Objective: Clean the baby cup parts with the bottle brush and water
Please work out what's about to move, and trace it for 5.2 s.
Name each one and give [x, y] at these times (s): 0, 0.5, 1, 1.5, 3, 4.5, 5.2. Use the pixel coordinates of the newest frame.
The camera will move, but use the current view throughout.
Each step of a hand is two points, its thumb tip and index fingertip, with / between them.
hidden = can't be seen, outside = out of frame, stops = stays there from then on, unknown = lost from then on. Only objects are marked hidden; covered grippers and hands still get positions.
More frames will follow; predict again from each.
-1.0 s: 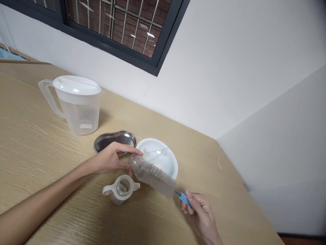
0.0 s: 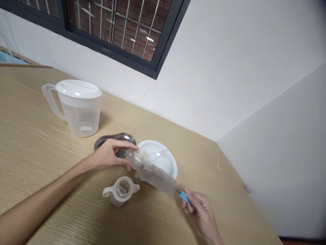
bottle brush with blue handle: [167, 184] [177, 166] [180, 164] [182, 163] [189, 162] [218, 163] [218, 163]
clear plastic cup cap: [133, 159] [130, 149] [129, 143] [112, 131] hidden hidden hidden
clear silicone spout: hidden [146, 155] [146, 155] [146, 155] [146, 155] hidden [145, 143]
left hand: [132, 168]/[138, 151] [132, 159]/[133, 139] [132, 151]/[131, 135] [119, 133]/[117, 123] [112, 142]/[103, 135] unknown
right hand: [188, 188]/[182, 208] [196, 182]/[189, 196] [196, 182]/[190, 193] [199, 180]/[191, 191] [207, 180]/[197, 187] [234, 183]/[208, 180] [215, 178]/[208, 177]

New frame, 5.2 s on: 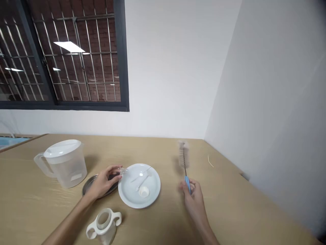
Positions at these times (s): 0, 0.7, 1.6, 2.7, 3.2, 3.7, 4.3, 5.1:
bottle brush with blue handle: [184, 163] [147, 169] [143, 181] [143, 182] [147, 179] [144, 182] [149, 178] [146, 184]
clear silicone spout: [123, 171] [117, 175] [118, 178] [118, 178] [119, 178] [117, 179] [119, 179] [121, 182]
left hand: [121, 175]/[121, 168] [115, 178]/[113, 174] [116, 181]/[113, 177] [115, 180]/[113, 176] [114, 182]/[115, 175] [111, 184]/[115, 179] [110, 186]/[116, 181] [108, 188]/[118, 183]
right hand: [182, 178]/[185, 180] [156, 182]/[155, 174] [153, 195]/[149, 183] [154, 193]/[151, 183] [157, 192]/[153, 185] [158, 192]/[154, 184] stops

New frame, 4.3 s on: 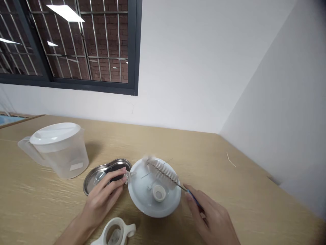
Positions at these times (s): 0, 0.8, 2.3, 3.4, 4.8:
bottle brush with blue handle: [171, 180] [168, 189] [169, 184] [168, 185] [170, 178]

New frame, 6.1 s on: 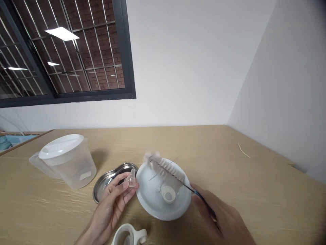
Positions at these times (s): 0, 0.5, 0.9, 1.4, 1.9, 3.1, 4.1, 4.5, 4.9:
bottle brush with blue handle: [176, 178] [171, 191] [172, 192] [172, 190] [176, 187] [181, 180] [180, 177] [180, 179] [178, 182]
clear silicone spout: [132, 178] [132, 180] [134, 182] [134, 180] [135, 183] stops
left hand: [130, 181]/[129, 175] [131, 182]/[131, 180] [132, 183]/[133, 180] [132, 182]/[133, 180] [133, 184]/[133, 177] [136, 192]/[135, 181] [135, 191]/[132, 178] [134, 192]/[132, 185] [135, 192]/[133, 181]
right hand: [197, 201]/[189, 188] [196, 208]/[185, 191] [196, 208]/[186, 190] [197, 209]/[186, 191] [200, 207]/[190, 190] [203, 198]/[197, 189] [202, 199]/[197, 190] [201, 200]/[195, 190] [200, 200]/[194, 191]

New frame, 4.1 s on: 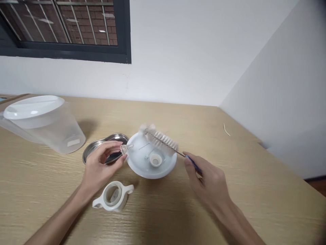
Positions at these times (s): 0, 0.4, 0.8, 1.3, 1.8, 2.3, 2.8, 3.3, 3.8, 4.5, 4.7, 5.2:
bottle brush with blue handle: [170, 146] [170, 148] [168, 150] [162, 158] [167, 151] [167, 151] [164, 152] [163, 151] [164, 153] stops
left hand: [125, 156]/[122, 145] [124, 157]/[123, 151] [125, 157]/[123, 148] [123, 156]/[121, 145] [125, 156]/[124, 145] [126, 156]/[121, 143] [127, 156]/[117, 143] [127, 158]/[116, 145] [124, 159]/[114, 148] stops
right hand: [187, 163]/[184, 157] [186, 164]/[182, 157] [185, 164]/[181, 157] [182, 168]/[177, 160] [185, 164]/[181, 157] [185, 165]/[181, 158] [180, 167]/[177, 156] [178, 168]/[174, 158] [181, 168]/[175, 160] stops

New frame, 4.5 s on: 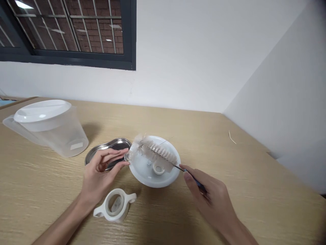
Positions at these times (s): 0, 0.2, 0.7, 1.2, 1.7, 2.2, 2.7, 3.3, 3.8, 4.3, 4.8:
left hand: [125, 163]/[116, 154] [124, 162]/[116, 154] [125, 163]/[117, 155] [127, 165]/[117, 155] [128, 164]/[118, 154] [128, 164]/[118, 154] [126, 162]/[117, 153] [126, 162]/[118, 154] [126, 162]/[120, 152] [125, 155]/[118, 146] [123, 153]/[121, 141]
right hand: [187, 175]/[179, 168] [187, 176]/[179, 169] [186, 176]/[178, 168] [184, 176]/[178, 168] [187, 175]/[180, 168] [187, 175]/[180, 168] [190, 173]/[184, 170] [194, 175]/[187, 173] [190, 175]/[183, 169] [191, 175]/[185, 170] [189, 173]/[182, 167]

